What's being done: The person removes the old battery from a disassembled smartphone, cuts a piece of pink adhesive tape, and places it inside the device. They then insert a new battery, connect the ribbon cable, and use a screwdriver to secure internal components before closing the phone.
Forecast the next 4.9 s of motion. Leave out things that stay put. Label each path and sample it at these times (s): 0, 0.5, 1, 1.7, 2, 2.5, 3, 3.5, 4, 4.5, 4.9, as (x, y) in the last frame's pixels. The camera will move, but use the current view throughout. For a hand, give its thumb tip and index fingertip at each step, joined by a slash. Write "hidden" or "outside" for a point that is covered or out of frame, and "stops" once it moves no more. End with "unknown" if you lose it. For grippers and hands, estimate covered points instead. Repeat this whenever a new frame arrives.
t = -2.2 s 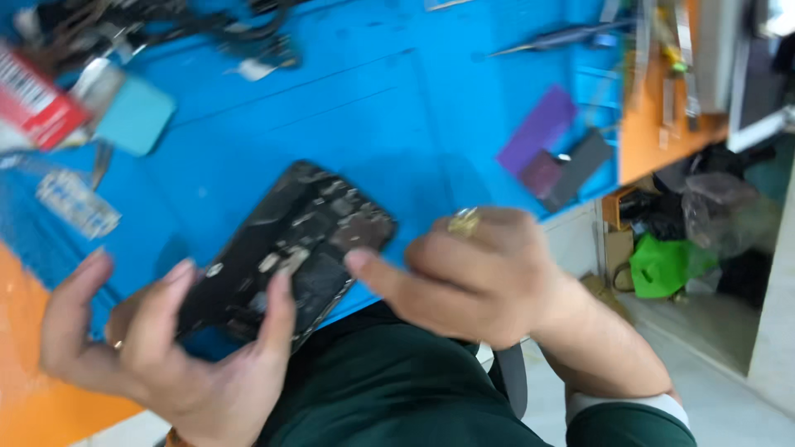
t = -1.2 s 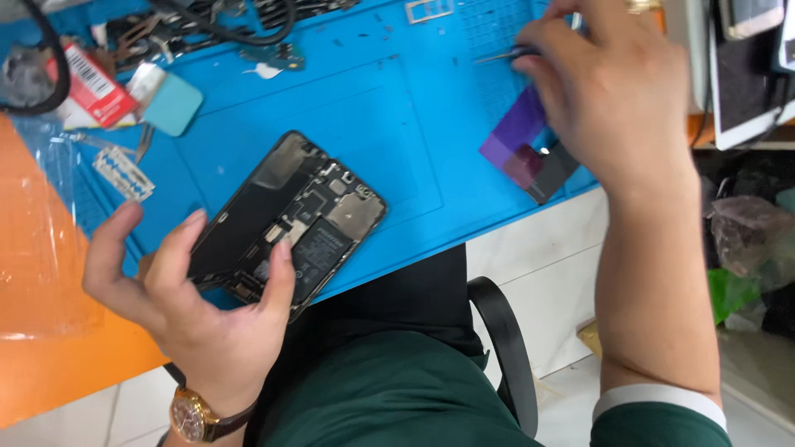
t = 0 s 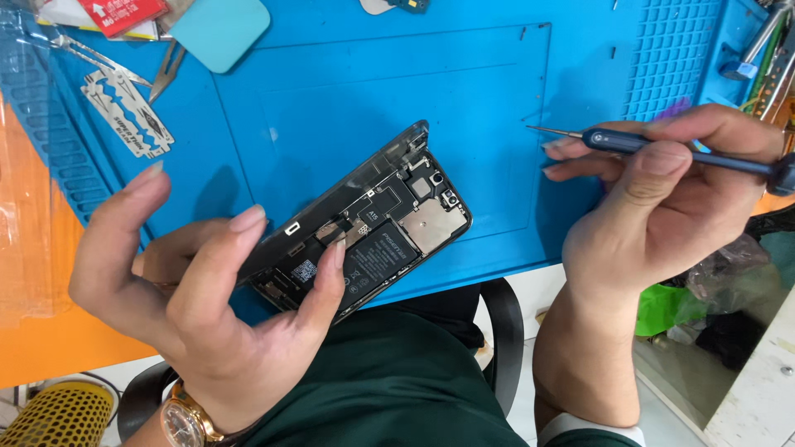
opened black smartphone: (363, 226) (361, 228) (360, 229) (357, 233) (357, 231) (357, 231) (357, 230) (351, 236) (347, 233) (348, 233) (341, 242)
dark blue precision screwdriver: (658, 148) (652, 142) (640, 165) (651, 175) (642, 167) (636, 179) (639, 177) (491, 293) (470, 277) (468, 273) (466, 297)
left hand: (329, 234)/(244, 217) (329, 234)/(250, 218) (330, 233)/(249, 217) (329, 238)/(252, 222) (331, 238)/(252, 222) (328, 236)/(254, 221) (330, 235)/(253, 219) (312, 227)/(266, 218) (329, 224)/(272, 214) (323, 224)/(272, 215) (322, 230)/(274, 216)
right hand: (664, 145)/(659, 129) (659, 135)/(653, 126) (620, 162)/(640, 139) (636, 164)/(642, 151) (627, 150)/(634, 144) (611, 166)/(622, 156) (611, 161)/(627, 151) (438, 293)/(459, 265) (415, 280)/(444, 257) (417, 274)/(449, 248) (386, 274)/(413, 256)

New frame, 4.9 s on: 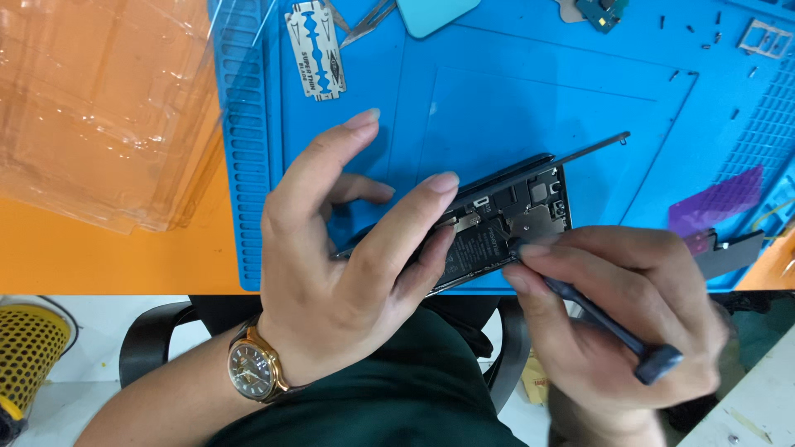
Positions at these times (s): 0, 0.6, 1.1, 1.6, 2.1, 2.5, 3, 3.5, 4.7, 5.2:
opened black smartphone: (478, 223) (451, 237) (450, 247) (497, 253) (511, 229) (514, 227) (515, 227) (498, 235) (434, 282) (432, 283)
dark blue precision screwdriver: (581, 302) (562, 238) (547, 243) outside outside outside outside (587, 315) (512, 273) (506, 268)
left hand: (441, 209)/(441, 184) (420, 208)/(443, 186) (424, 212)/(440, 184) (428, 247)/(451, 189) (431, 247)/(418, 180) (437, 244)/(419, 178) (431, 245)/(423, 181) (414, 353)/(446, 188) (385, 369)/(451, 200) (392, 357)/(444, 207)
right hand: (511, 264)/(543, 253) (529, 280)/(568, 219) (522, 278)/(560, 227) outside outside outside outside (564, 318)/(580, 286) (498, 322)/(549, 296) (496, 311)/(539, 277)

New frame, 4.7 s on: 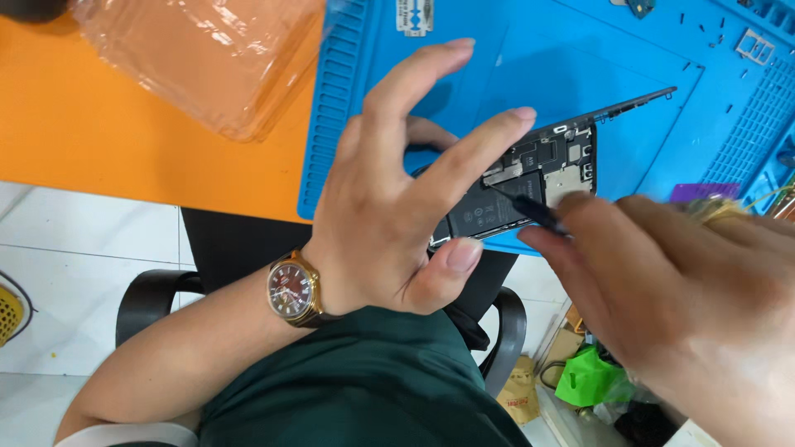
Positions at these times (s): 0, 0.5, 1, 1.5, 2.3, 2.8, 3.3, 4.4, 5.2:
opened black smartphone: (512, 178) (506, 183) (534, 166) (587, 153) (582, 150) (581, 150) (580, 157) (577, 159) (580, 144)
dark blue precision screwdriver: (547, 219) (540, 214) outside outside outside outside outside outside (661, 212)
left hand: (470, 243)/(523, 119) (469, 242)/(516, 125) (489, 227)/(528, 112) (524, 216)/(498, 109) (526, 216)/(491, 111) (522, 212)/(495, 110) (526, 212)/(492, 108) (522, 213)/(491, 110) (522, 221)/(525, 109)
right hand: (530, 265)/(580, 237) (527, 257)/(572, 220) outside outside outside outside outside outside (676, 207)/(650, 200)

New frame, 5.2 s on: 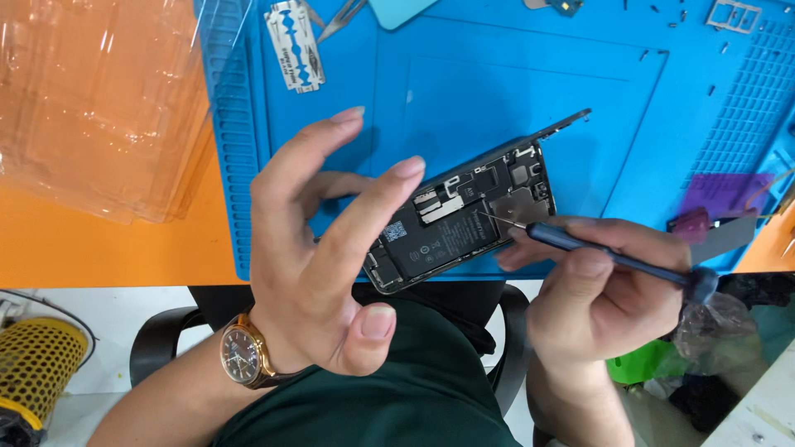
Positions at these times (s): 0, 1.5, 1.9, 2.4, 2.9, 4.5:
opened black smartphone: (455, 211) (447, 210) (437, 222) (426, 235) (480, 214) (443, 304)
dark blue precision screwdriver: (590, 250) (577, 262) (558, 289) (545, 236) hidden hidden
left hand: (379, 317)/(407, 169) (382, 315)/(416, 168) (374, 311)/(416, 170) (376, 312)/(419, 169) (400, 311)/(418, 151) (376, 331)/(431, 232)
right hand: (594, 251)/(587, 229) (549, 257)/(566, 229) (507, 272)/(509, 246) (502, 270)/(551, 220) unknown

